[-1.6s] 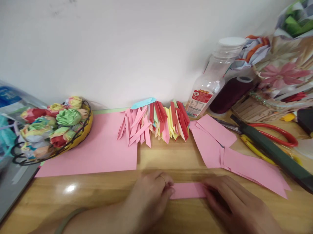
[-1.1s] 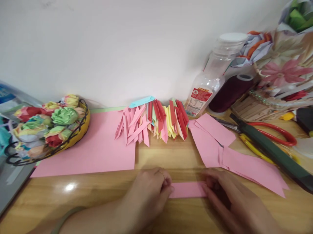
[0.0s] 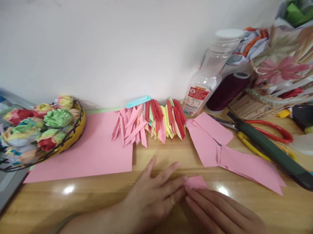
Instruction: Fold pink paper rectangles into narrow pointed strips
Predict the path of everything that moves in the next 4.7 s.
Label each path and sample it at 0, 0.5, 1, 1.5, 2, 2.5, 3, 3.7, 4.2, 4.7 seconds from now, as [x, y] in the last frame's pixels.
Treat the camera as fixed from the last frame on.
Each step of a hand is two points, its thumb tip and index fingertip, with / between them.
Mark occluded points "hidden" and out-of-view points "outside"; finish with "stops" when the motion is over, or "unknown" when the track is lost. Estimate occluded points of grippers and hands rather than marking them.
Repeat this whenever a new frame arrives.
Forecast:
pink paper strip: [192, 184] [186, 172] [180, 177] [179, 177] [178, 178] [174, 197] [178, 199] [180, 183] [195, 184] [199, 181]
left hand: [176, 197]/[188, 187] [170, 188]/[185, 175] [172, 205]/[173, 185] [166, 211]/[169, 192] [163, 213]/[168, 193] [152, 214]/[156, 208] [161, 202]/[162, 197] [181, 213]/[192, 193] [177, 200]/[181, 189] [179, 224]/[187, 207]
right hand: [212, 219]/[186, 206] [206, 200]/[188, 180] [206, 199]/[191, 179] [186, 206]/[173, 186] [208, 190]/[195, 174] [202, 189]/[196, 180] [197, 200]/[190, 198] [194, 222]/[177, 212] [191, 206]/[185, 208] [190, 208]/[188, 212]

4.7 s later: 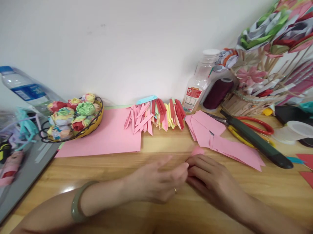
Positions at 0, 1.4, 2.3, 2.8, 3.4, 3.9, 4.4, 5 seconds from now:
pink paper strip: [194, 156] [185, 158] [182, 165] [184, 175] [192, 189] [192, 191] stops
left hand: [177, 185]/[184, 177] [177, 180]/[177, 177] [172, 170]/[172, 168] [176, 171]/[174, 169] [176, 174]/[177, 172] [176, 175]/[178, 172] [175, 175]/[179, 172] [175, 173]/[183, 167]
right hand: [187, 174]/[185, 179] [187, 168]/[187, 174] [188, 189]/[177, 174] [187, 218]/[176, 202] [188, 165]/[186, 165] [190, 169]/[184, 168] [195, 173]/[183, 172] [193, 175]/[185, 174]

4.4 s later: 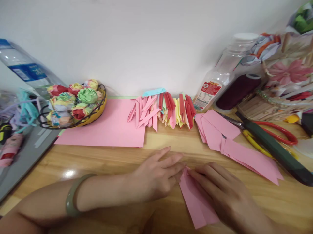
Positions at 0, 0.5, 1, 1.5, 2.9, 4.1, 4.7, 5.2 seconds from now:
pink paper strip: [197, 198] [197, 200] [197, 198] [189, 197] [191, 162] [189, 173] [198, 190] [199, 193]
left hand: [180, 177]/[184, 174] [179, 176]/[188, 170] [178, 174]/[185, 170] [181, 174]/[186, 172] [183, 180]/[180, 182] [179, 177]/[180, 172] [181, 180]/[182, 179] [178, 177]/[185, 175]
right hand: [206, 181]/[190, 177] [202, 183]/[190, 178] [200, 182]/[188, 175] [209, 202]/[208, 206] [195, 172]/[197, 180] [194, 190]/[183, 185] [197, 169]/[192, 170] [199, 179]/[187, 171]

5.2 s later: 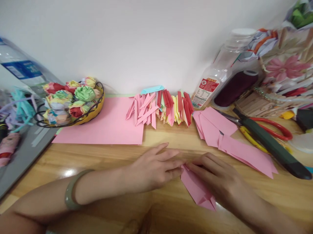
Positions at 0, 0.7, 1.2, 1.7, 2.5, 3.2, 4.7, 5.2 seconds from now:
pink paper strip: [197, 187] [199, 181] [187, 159] [187, 158] [185, 164] [184, 161] stops
left hand: [177, 173]/[184, 170] [175, 172]/[181, 169] [176, 166]/[175, 166] [178, 167]/[175, 168] [176, 167]/[173, 171] [175, 165]/[173, 166] [173, 162]/[169, 164] [171, 160]/[177, 163]
right hand: [197, 174]/[185, 167] [223, 170]/[214, 173] [203, 169]/[197, 162] [198, 171]/[193, 164] [201, 175]/[197, 174] [198, 167]/[199, 172] [196, 162]/[200, 169] [197, 163]/[203, 169]

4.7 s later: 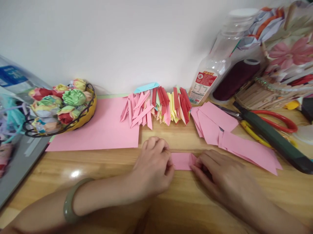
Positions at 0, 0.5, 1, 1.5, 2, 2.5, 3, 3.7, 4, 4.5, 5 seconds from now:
pink paper strip: [181, 161] [184, 161] [183, 161] [184, 162] [179, 168] [180, 160] [182, 162] [179, 158] stops
left hand: [171, 163]/[168, 166] [168, 162]/[175, 165] [176, 169]/[183, 167] [161, 172]/[169, 170] [166, 161]/[171, 151] [173, 162]/[175, 161] [174, 169]/[170, 165] [169, 162]/[169, 164] [169, 160]/[169, 164] [167, 159]/[166, 162] [173, 160]/[177, 162]
right hand: [195, 163]/[200, 170] [196, 163]/[203, 169] [205, 177]/[188, 170] [208, 176]/[191, 171] [199, 203]/[177, 195] [193, 172]/[185, 156] [199, 170]/[191, 162] [195, 161]/[190, 163] [195, 160]/[192, 164] [194, 157]/[193, 162] [197, 157]/[190, 158]

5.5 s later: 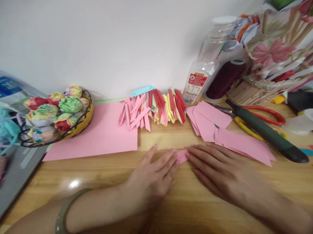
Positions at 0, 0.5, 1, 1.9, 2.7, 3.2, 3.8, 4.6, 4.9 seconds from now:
pink paper strip: [181, 157] [183, 157] [176, 159] [180, 163] [181, 168] [184, 168] [191, 174] [187, 169] [140, 116]
left hand: [176, 178]/[180, 162] [177, 178]/[178, 163] [175, 178]/[177, 162] [175, 167]/[173, 170] [170, 167]/[169, 166] [170, 167]/[170, 166] [181, 172]/[181, 172] [174, 168]/[176, 168] [135, 123]/[138, 122]
right hand: [198, 168]/[187, 158] [206, 174]/[189, 165] [190, 187]/[178, 161] [195, 170]/[186, 167] [191, 161]/[192, 165] [199, 158]/[194, 163] [190, 174]/[185, 172] [206, 172]/[205, 179] [219, 154]/[209, 152]

